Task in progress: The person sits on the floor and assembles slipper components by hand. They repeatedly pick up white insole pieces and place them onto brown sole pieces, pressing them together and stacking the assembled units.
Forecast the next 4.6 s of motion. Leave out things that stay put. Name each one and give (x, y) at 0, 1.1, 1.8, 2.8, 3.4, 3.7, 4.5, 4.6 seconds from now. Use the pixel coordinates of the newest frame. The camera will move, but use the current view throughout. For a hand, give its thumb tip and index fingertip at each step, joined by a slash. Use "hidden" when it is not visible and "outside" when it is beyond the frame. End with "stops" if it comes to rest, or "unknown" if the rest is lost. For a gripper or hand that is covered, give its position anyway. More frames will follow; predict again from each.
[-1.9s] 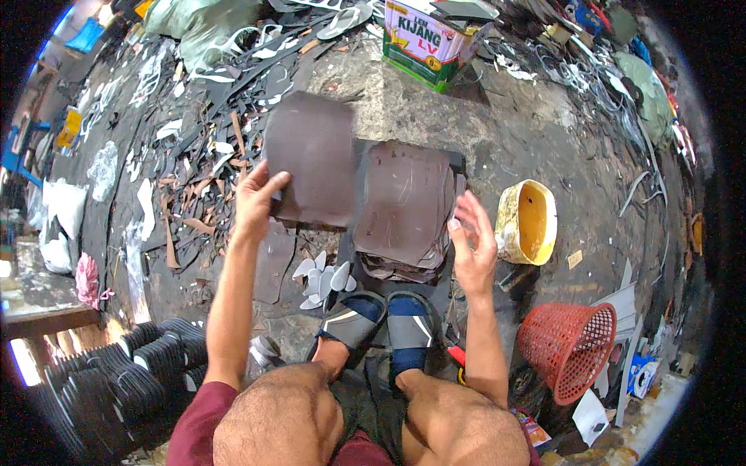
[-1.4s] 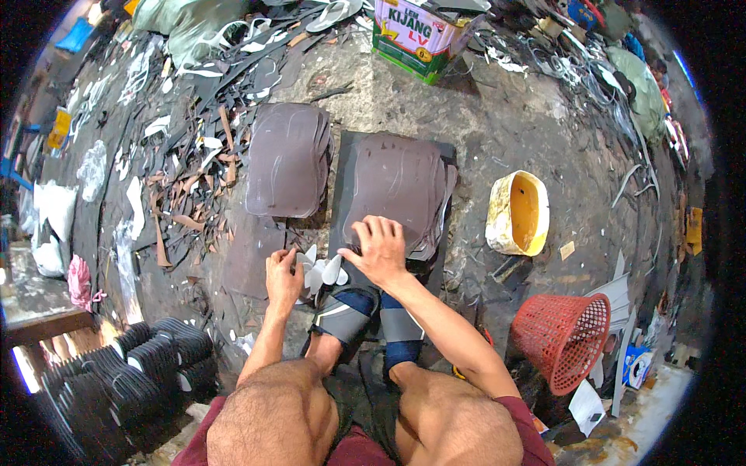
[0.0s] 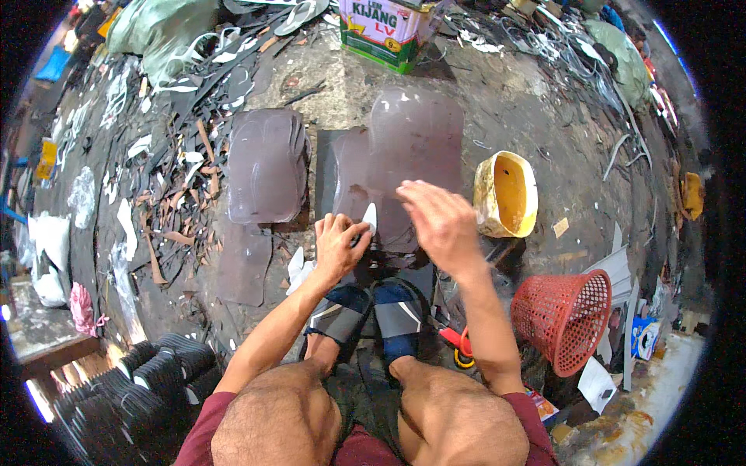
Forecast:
brown sole sheet: (416, 161) (388, 181) (380, 191) (389, 240) (384, 205) (389, 205) (405, 182) (399, 189)
white teardrop insole piece: hidden hidden hidden hidden (300, 260) (316, 254) (379, 229) hidden
left hand: (369, 235)/(366, 225) (360, 244)/(364, 229) (369, 259)/(363, 234) (356, 291)/(357, 293) (299, 266)/(293, 257) (313, 269)/(313, 258) (370, 241)/(365, 235) (362, 243)/(357, 239)
right hand: (409, 209)/(404, 191) (386, 236)/(378, 217) (392, 223)/(400, 204) (414, 291)/(402, 282) (392, 238)/(405, 209) (365, 257)/(366, 245) (391, 232)/(390, 216) (382, 243)/(381, 225)

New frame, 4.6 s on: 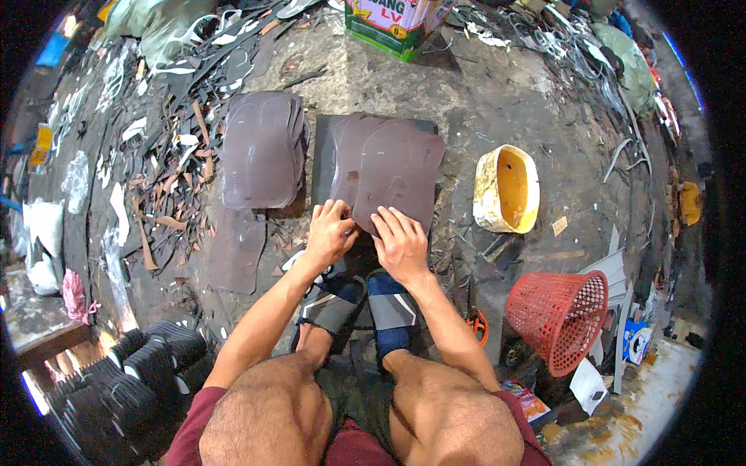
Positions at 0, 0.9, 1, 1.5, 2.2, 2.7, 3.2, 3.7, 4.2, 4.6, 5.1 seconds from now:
brown sole sheet: (399, 177) (395, 173) (390, 176) (339, 149) (262, 149) stops
brown sole sheet: hidden hidden hidden (404, 182) (366, 184) (384, 192) (387, 202) (386, 181) stops
white teardrop insole piece: hidden hidden hidden hidden (317, 256) (320, 251) (335, 224) hidden hidden hidden hidden
left hand: (359, 232)/(354, 227) (368, 244)/(365, 225) (370, 248)/(367, 224) (286, 176)/(274, 153) (317, 264)/(314, 254) (326, 262)/(318, 250) (331, 241)/(328, 233) (356, 237)/(359, 225) (363, 236)/(363, 222) (369, 252)/(365, 236) (370, 247)/(364, 220)
right hand: (379, 232)/(378, 213) (380, 230)/(380, 216) (392, 225)/(395, 206) (422, 194)/(436, 160) (382, 187)/(386, 187) (384, 238)/(387, 232) (387, 250)/(384, 227) (384, 230)/(380, 215) (381, 226)/(380, 217) (380, 234)/(382, 228) (416, 196)/(436, 174)

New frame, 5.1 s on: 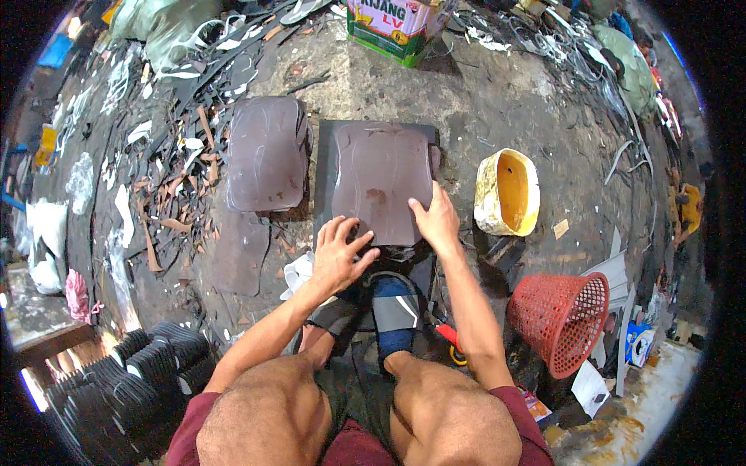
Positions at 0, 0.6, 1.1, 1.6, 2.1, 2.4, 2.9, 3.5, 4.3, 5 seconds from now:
brown sole sheet: (384, 186) (394, 212) (387, 207) (383, 195) (417, 161) (391, 173) (395, 172) (267, 152) stops
brown sole sheet: hidden hidden hidden hidden hidden hidden hidden hidden (384, 178) (401, 177)
white teardrop insole piece: hidden hidden (303, 268) (310, 253) (375, 211) (374, 215) (372, 221) hidden hidden hidden
left hand: (372, 250)/(367, 223) (290, 217)/(282, 198) (303, 276)/(297, 270) (313, 262)/(307, 258) (366, 228)/(368, 214) (360, 232)/(363, 219) (370, 242)/(370, 229) (376, 251)/(372, 227) (283, 219)/(274, 195) (327, 253)/(322, 245)
right hand: (418, 199)/(437, 178) (423, 215)/(428, 202) (394, 236)/(402, 213) (382, 254)/(376, 235) (393, 215)/(393, 203) (384, 225)/(385, 211) (383, 220)/(384, 210) (418, 205)/(435, 187) (359, 240)/(363, 223) (374, 230)/(380, 220)

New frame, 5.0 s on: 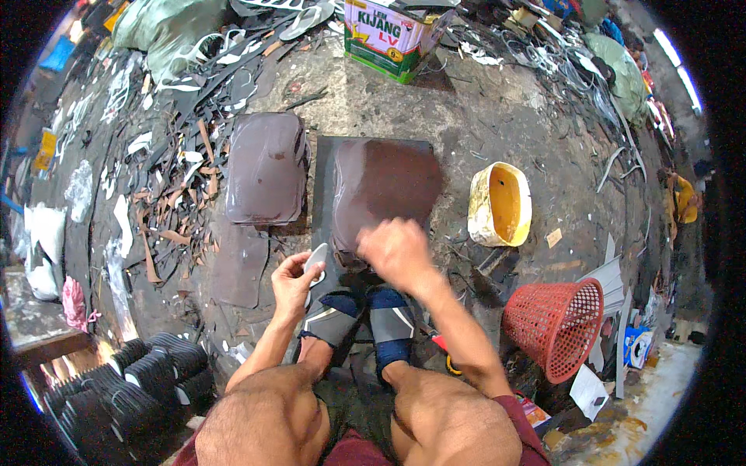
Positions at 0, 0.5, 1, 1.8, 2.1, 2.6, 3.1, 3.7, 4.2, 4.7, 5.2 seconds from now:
brown sole sheet: (396, 192) (384, 202) (363, 195) (363, 192) (365, 188) (398, 199) (376, 203) (383, 144) (372, 175) (369, 190) (369, 192)
white teardrop insole piece: (316, 259) (368, 264) hidden hidden (374, 237) hidden hidden hidden hidden hidden hidden
white teardrop insole piece: hidden hidden hidden hidden hidden hidden (302, 276) (375, 223) (376, 229) (375, 241) hidden
left hand: (324, 266)/(319, 259) (357, 271)/(357, 264) (367, 253)/(369, 241) (372, 260)/(372, 244) (372, 261)/(369, 247) (351, 246)/(359, 220) (310, 288)/(311, 277) (370, 240)/(371, 230) (368, 252)/(375, 231) (376, 262)/(372, 249) (338, 230)/(314, 206)
right hand: (370, 243)/(376, 234) (409, 257)/(410, 243) (379, 247)/(379, 234) (388, 236)/(387, 234) (389, 235)/(387, 232) (418, 220)/(421, 190) (408, 238)/(428, 215) (412, 203)/(412, 195) (398, 224)/(399, 216) (386, 239)/(387, 230) (378, 244)/(385, 226)

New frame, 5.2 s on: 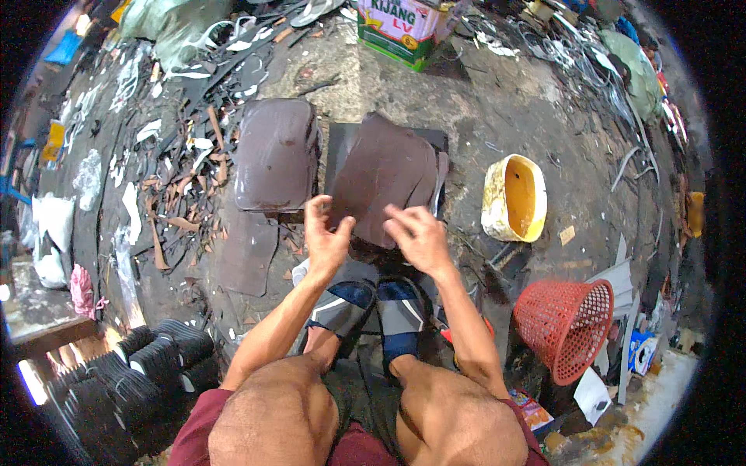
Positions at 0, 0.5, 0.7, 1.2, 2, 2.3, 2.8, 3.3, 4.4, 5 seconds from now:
brown sole sheet: (379, 181) (268, 150) stops
brown sole sheet: hidden (388, 183) (388, 183) (483, 135) (391, 199) (391, 199) (413, 166) (377, 181) (378, 185) (384, 197)
white teardrop insole piece: hidden hidden (311, 263) (301, 252) (369, 290) (388, 236) (403, 240) hidden hidden hidden
left hand: (346, 220)/(322, 195) (265, 230)/(246, 215) (311, 267)/(304, 255) (303, 257)/(298, 248) (363, 286)/(357, 253) (378, 240)/(374, 235) (391, 248)/(392, 244) (372, 248)/(376, 233) (385, 260)/(377, 246) (374, 231)/(347, 207)
right hand: (387, 234)/(394, 216) (375, 248)/(375, 232) (365, 250)/(374, 230) (512, 148)/(513, 146) (377, 282)/(377, 263) (442, 219)/(439, 214) (451, 189)/(448, 193) (390, 245)/(390, 230) (405, 242)/(404, 239) (408, 220)/(405, 208)

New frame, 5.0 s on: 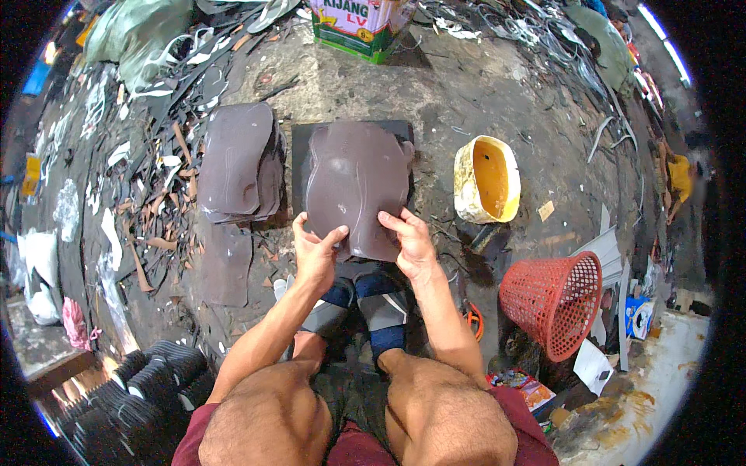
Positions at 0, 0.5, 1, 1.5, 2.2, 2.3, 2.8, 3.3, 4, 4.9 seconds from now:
brown sole sheet: (357, 192) (354, 197) (354, 185) (354, 185) (345, 145) (346, 162) (349, 166) (347, 178) (275, 143) (239, 156)
brown sole sheet: hidden hidden hidden hidden hidden hidden hidden hidden (357, 186) (387, 176)
white teardrop insole piece: hidden hidden (284, 287) (341, 267) (361, 213) (361, 213) (360, 215) hidden hidden hidden
white teardrop insole piece: hidden hidden hidden (265, 256) (265, 256) (265, 256) (265, 256) (265, 256) (265, 256) (297, 251)
left hand: (347, 228)/(318, 206) (322, 249)/(319, 219) (290, 297)/(281, 286) (335, 281)/(330, 269) (355, 232)/(357, 219) (354, 236)/(356, 221) (355, 237)/(361, 220) (363, 251)/(356, 238) (241, 188)/(222, 176) (297, 258)/(282, 248)
right hand: (381, 213)/(377, 202) (402, 239)/(457, 197) (404, 190)/(441, 164) (340, 264)/(339, 256) (396, 197)/(390, 192) (373, 217)/(371, 211) (385, 206)/(383, 200) (369, 225)/(371, 221) (395, 210)/(395, 196) (360, 224)/(367, 208)

